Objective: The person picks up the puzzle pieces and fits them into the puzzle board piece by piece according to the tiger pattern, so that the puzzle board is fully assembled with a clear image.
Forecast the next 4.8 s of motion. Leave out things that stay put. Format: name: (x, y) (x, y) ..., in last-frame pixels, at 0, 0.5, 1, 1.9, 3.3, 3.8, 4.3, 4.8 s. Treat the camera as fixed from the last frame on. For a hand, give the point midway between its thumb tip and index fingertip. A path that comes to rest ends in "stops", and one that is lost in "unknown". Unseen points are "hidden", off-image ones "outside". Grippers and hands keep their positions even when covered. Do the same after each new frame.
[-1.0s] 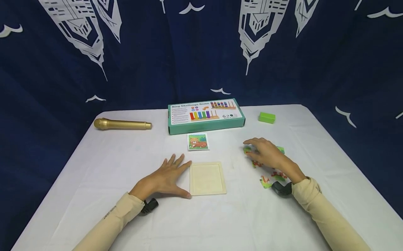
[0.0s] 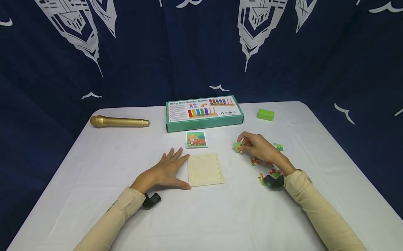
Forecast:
green and orange corner puzzle piece: (239, 147) (219, 154) (205, 157) (197, 160) stops
right hand: (243, 146) (226, 149) (212, 153) (204, 157) (202, 162) (200, 162) (216, 150) (258, 144)

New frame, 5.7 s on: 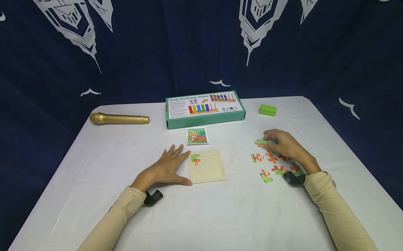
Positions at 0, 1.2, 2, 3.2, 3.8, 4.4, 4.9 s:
green and orange edge puzzle piece: (261, 143) (246, 139) (223, 144) (204, 155) stops
right hand: (268, 143) (251, 138) (228, 143) (210, 156) (211, 156) stops

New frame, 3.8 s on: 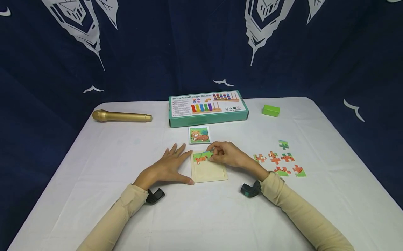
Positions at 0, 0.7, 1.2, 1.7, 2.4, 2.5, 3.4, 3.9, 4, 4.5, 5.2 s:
green foliage corner puzzle piece: (283, 144) (283, 144) (283, 144) (283, 144) hidden hidden (284, 144) (286, 141) (287, 140) (283, 136) (257, 138)
right hand: (213, 155) (214, 157) (214, 158) (218, 157) (266, 140) (278, 138) (290, 145) (293, 141) (294, 140) (289, 136) (263, 137)

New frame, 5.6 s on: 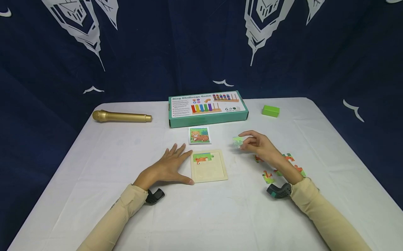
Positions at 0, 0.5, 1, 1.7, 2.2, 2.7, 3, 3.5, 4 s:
green foliage corner puzzle piece: (238, 142) (217, 152) (217, 156) stops
right hand: (245, 141) (227, 150) (224, 155) (222, 155) (223, 157) (222, 158) (222, 157) (241, 148) (266, 154)

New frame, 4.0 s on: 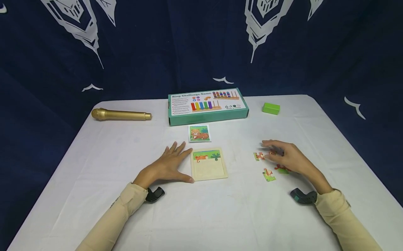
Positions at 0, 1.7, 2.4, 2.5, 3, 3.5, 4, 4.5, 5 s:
tiger face puzzle piece: (259, 156) (263, 145) (250, 146) (247, 147) (230, 150) (216, 155) (210, 156) (207, 157) (202, 161)
right hand: (267, 152) (268, 145) (255, 147) (252, 147) (238, 148) (223, 153) (218, 154) (216, 156) (211, 161)

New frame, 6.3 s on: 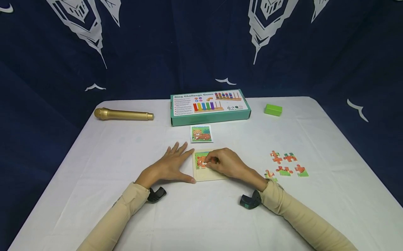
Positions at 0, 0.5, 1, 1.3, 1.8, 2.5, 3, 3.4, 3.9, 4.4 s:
orange cross-shaped puzzle piece: (276, 157) (276, 157) (276, 157) (276, 157) (276, 157) (276, 157) (276, 157) (275, 155) (277, 145) (280, 141)
right hand: (210, 165) (209, 165) (217, 161) (243, 151) (279, 152) (284, 157) (284, 157) (284, 156) (286, 147) (288, 141)

